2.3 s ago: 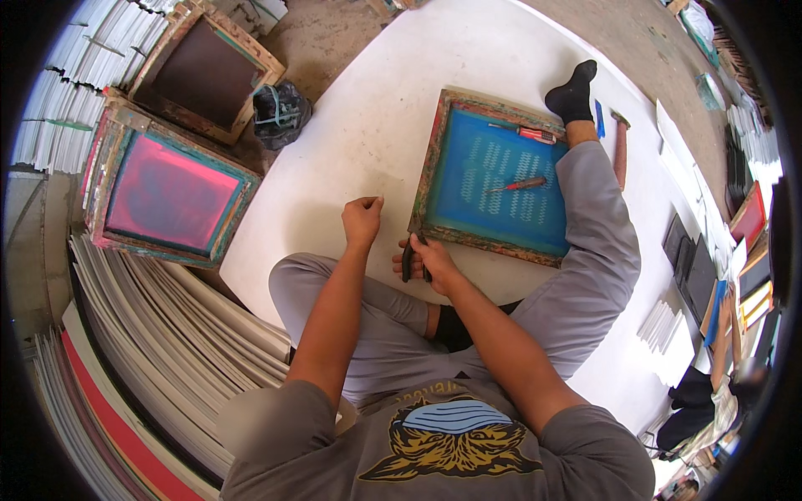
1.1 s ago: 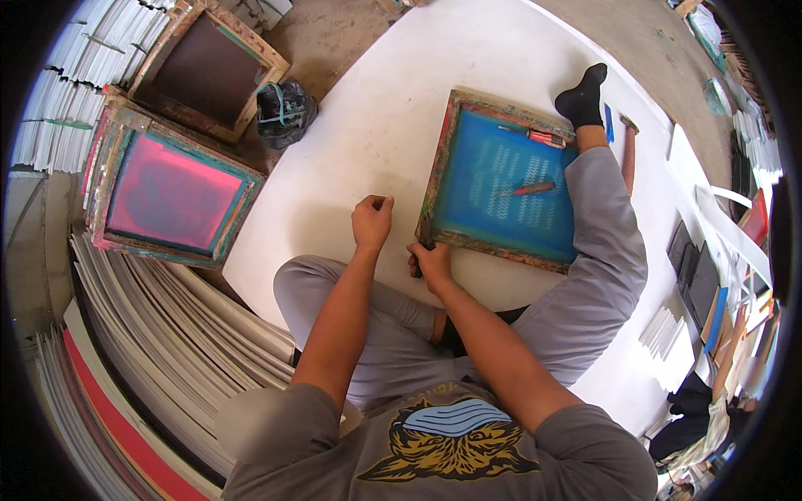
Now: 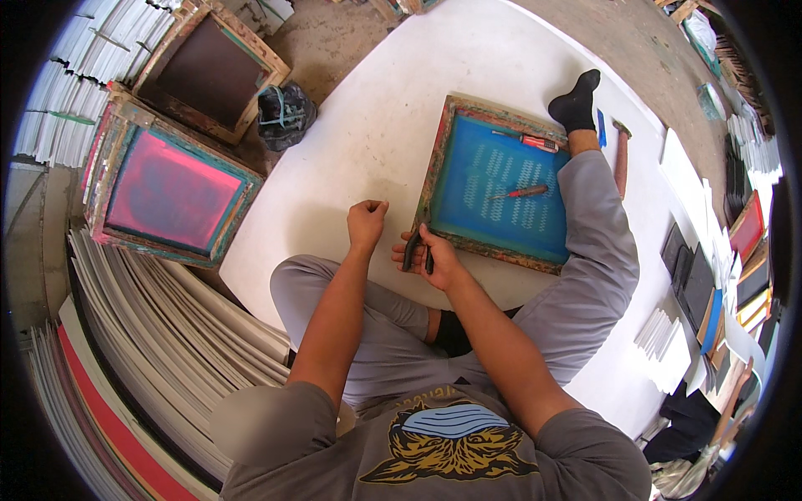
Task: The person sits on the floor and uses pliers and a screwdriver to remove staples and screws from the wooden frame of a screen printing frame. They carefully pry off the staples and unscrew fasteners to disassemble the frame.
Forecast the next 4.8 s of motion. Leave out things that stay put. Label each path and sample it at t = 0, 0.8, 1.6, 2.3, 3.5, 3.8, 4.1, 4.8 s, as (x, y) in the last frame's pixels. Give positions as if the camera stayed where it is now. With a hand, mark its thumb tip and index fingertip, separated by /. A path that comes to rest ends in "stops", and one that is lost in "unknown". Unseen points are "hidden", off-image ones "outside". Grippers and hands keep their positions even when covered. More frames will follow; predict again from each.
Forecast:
black pliers: (417, 245) (414, 245) (408, 243) (473, 216) (467, 214) (466, 213) (459, 212) (450, 216)
wooden frame with blue screen: (501, 184) (501, 184) (501, 184) (499, 181) (508, 204) (508, 201) (503, 202) (498, 201)
left hand: (385, 203)/(381, 207) (388, 204)/(382, 206) (390, 201)/(391, 210) (437, 222)/(409, 213) (439, 228)/(413, 203) (434, 202)/(426, 196) (431, 195)/(424, 196) (419, 191)/(409, 193)
right hand: (424, 223)/(403, 236) (400, 249)/(403, 255) (397, 241)/(400, 252) (463, 222)/(479, 222) (460, 210)/(464, 221) (458, 211)/(462, 222) (451, 217)/(458, 227) (442, 218)/(447, 227)

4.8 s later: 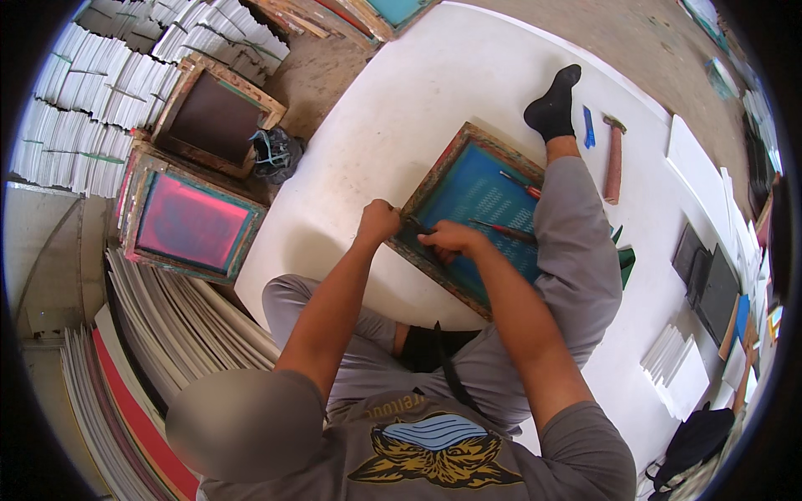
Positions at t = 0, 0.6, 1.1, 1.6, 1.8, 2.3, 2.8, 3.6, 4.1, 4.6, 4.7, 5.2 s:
black pliers: (427, 235) (431, 236) (432, 236) (431, 232) (428, 230) (407, 244) (410, 252) (443, 220) (448, 215) (448, 216) (449, 215) (423, 242)
left hand: (398, 213)/(390, 216) (399, 243)/(388, 229) (400, 242)/(389, 229) (401, 243)/(389, 229) (398, 242)/(389, 229) (384, 228)/(389, 234) (384, 222)/(392, 226) (421, 249)/(417, 252) (433, 244)/(432, 248) (438, 240)/(429, 248) (431, 240)/(423, 244) (361, 229)/(356, 236)
right hand: (417, 239)/(428, 247) (420, 235)/(427, 246) (422, 231)/(428, 244) (424, 240)/(433, 244) (425, 240)/(438, 238) (402, 256)/(422, 256) (402, 241)/(409, 256) (435, 210)/(438, 223) (439, 205)/(444, 220) (441, 203)/(444, 216) (441, 203)/(444, 215) (415, 228)/(418, 244)

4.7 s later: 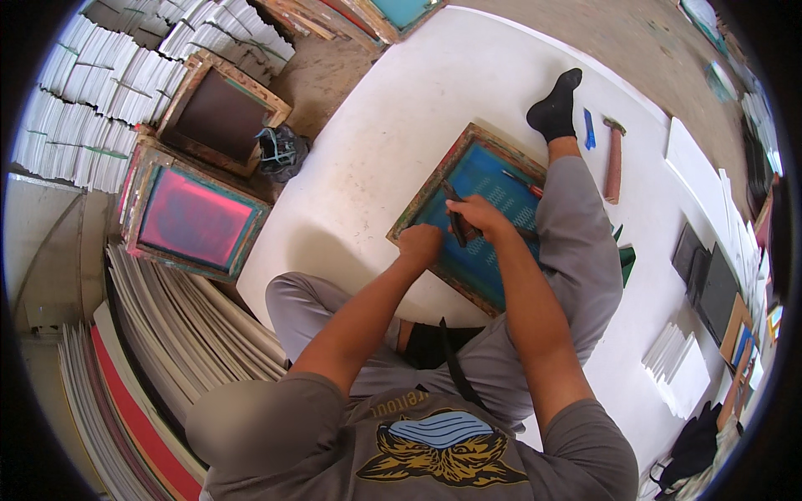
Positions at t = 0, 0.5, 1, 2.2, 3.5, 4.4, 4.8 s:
black pliers: (455, 213) (428, 240) (421, 242) (412, 241) (441, 231) (412, 239) (414, 250)
left hand: (436, 238)/(428, 242) (366, 227)/(361, 234) (390, 225)/(384, 233) (389, 219)/(397, 226) (385, 225)/(384, 231) (388, 217)/(396, 224) (391, 218)/(395, 227)
right hand: (447, 201)/(450, 214) (421, 226)/(423, 242) (421, 223)/(412, 238) (413, 251)/(421, 242) (431, 220)/(432, 235) (407, 248)/(420, 249) (407, 245)/(410, 256)

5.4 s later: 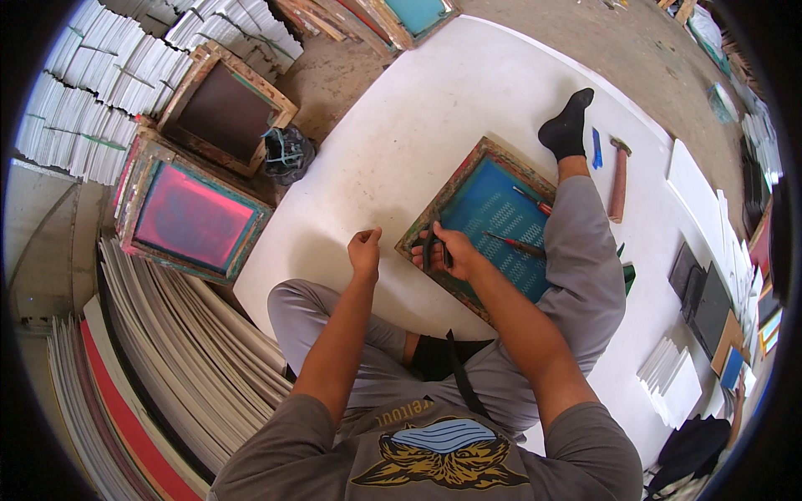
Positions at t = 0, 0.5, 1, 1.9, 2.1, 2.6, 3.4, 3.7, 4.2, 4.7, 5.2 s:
black pliers: (434, 240) (429, 242) (444, 234) (423, 242) (435, 238) (442, 231) (445, 228) (421, 240) (440, 232) (445, 227) (449, 222)
left hand: (378, 227)/(376, 233) (385, 230)/(383, 234) (400, 236)/(399, 241) (386, 229)/(391, 232) (378, 232)/(379, 239) (380, 232)/(375, 236) (403, 233)/(398, 234) (397, 221)/(409, 229) (382, 230)/(378, 231) (406, 237)/(398, 233) (410, 241)/(401, 234)
right hand: (436, 222)/(422, 235) (432, 224)/(420, 235) (438, 246)/(443, 243) (416, 247)/(427, 247) (436, 220)/(427, 237) (445, 214)/(432, 226) (439, 239)/(447, 228) (422, 253)/(433, 244) (437, 215)/(433, 230) (446, 210)/(436, 224) (440, 230)/(445, 229)

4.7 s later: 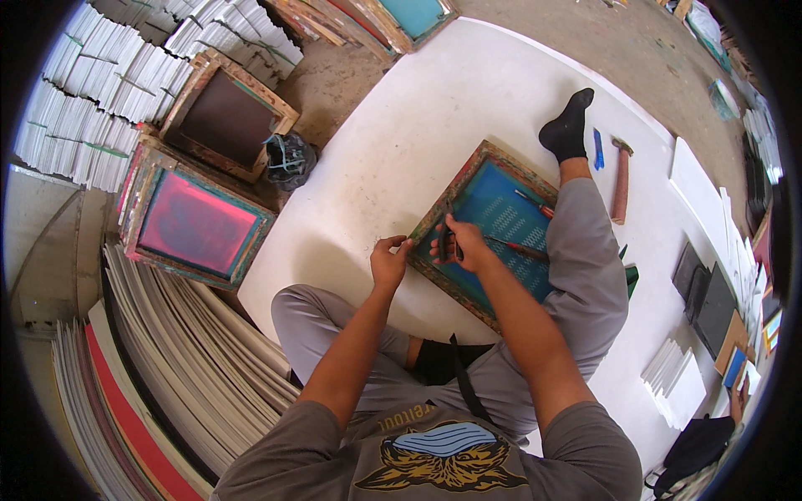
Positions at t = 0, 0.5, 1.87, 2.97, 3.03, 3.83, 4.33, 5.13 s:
black pliers: (447, 232) (452, 226) (461, 220) (447, 216) (435, 225) (461, 218) (462, 215) (429, 228)
left hand: (409, 242)/(401, 237) (413, 245)/(404, 238) (382, 240)/(379, 240) (390, 230)/(388, 232) (397, 225)/(400, 229) (381, 229)/(380, 234) (383, 231)/(384, 236) (396, 212)/(408, 219)
right hand: (448, 214)/(439, 228) (443, 234)/(448, 234) (459, 205)/(453, 221) (437, 231)/(450, 228) (429, 238)/(443, 233) (458, 203)/(452, 216) (460, 200)/(452, 214) (426, 240)/(436, 234)

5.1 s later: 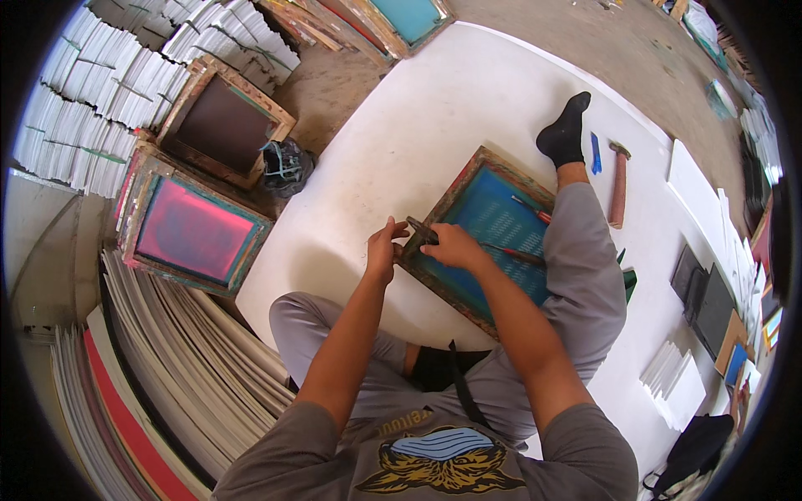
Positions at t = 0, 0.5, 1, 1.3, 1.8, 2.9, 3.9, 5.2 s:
black pliers: (426, 234) (438, 231) (457, 217) (460, 218) (452, 208) (459, 214) (450, 207) (473, 233)
left hand: (392, 219)/(405, 225) (389, 226)/(389, 228) (377, 239)/(375, 241) (379, 236)/(377, 239) (388, 227)/(388, 230) (372, 239)/(371, 245) (399, 214)/(402, 222) (437, 232)/(441, 233)
right hand: (423, 247)/(433, 240) (433, 221)/(432, 234) (460, 199)/(449, 212) (457, 204)/(451, 214) (445, 215)/(455, 218) (460, 198)/(450, 209) (446, 215)/(459, 214) (460, 242)/(469, 238)

